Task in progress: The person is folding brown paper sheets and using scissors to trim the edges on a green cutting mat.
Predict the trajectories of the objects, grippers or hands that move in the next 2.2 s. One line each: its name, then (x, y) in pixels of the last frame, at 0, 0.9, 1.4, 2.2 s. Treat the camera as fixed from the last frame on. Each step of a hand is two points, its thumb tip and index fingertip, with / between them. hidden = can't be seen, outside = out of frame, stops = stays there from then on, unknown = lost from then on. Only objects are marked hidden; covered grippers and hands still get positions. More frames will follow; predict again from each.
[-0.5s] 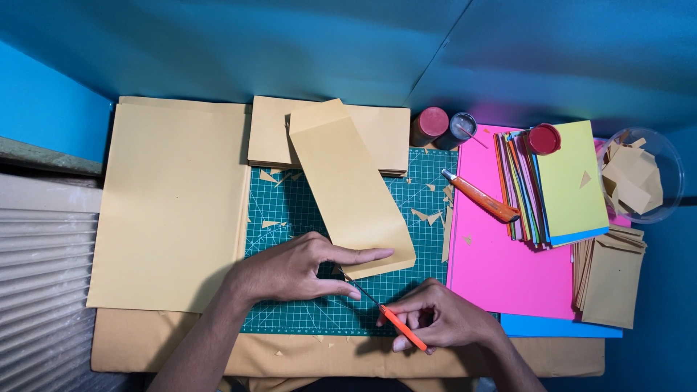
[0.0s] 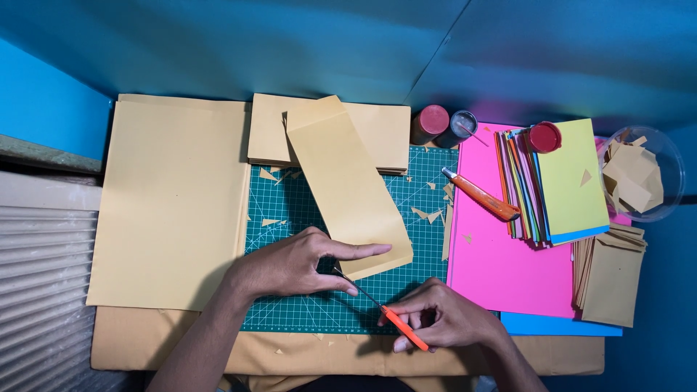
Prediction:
orange-handled scissors: (393, 318) (396, 322) (397, 322) (487, 267)
right hand: (393, 351)/(373, 326) (396, 352)/(376, 327) (397, 350)/(376, 328) (497, 294)/(495, 255)

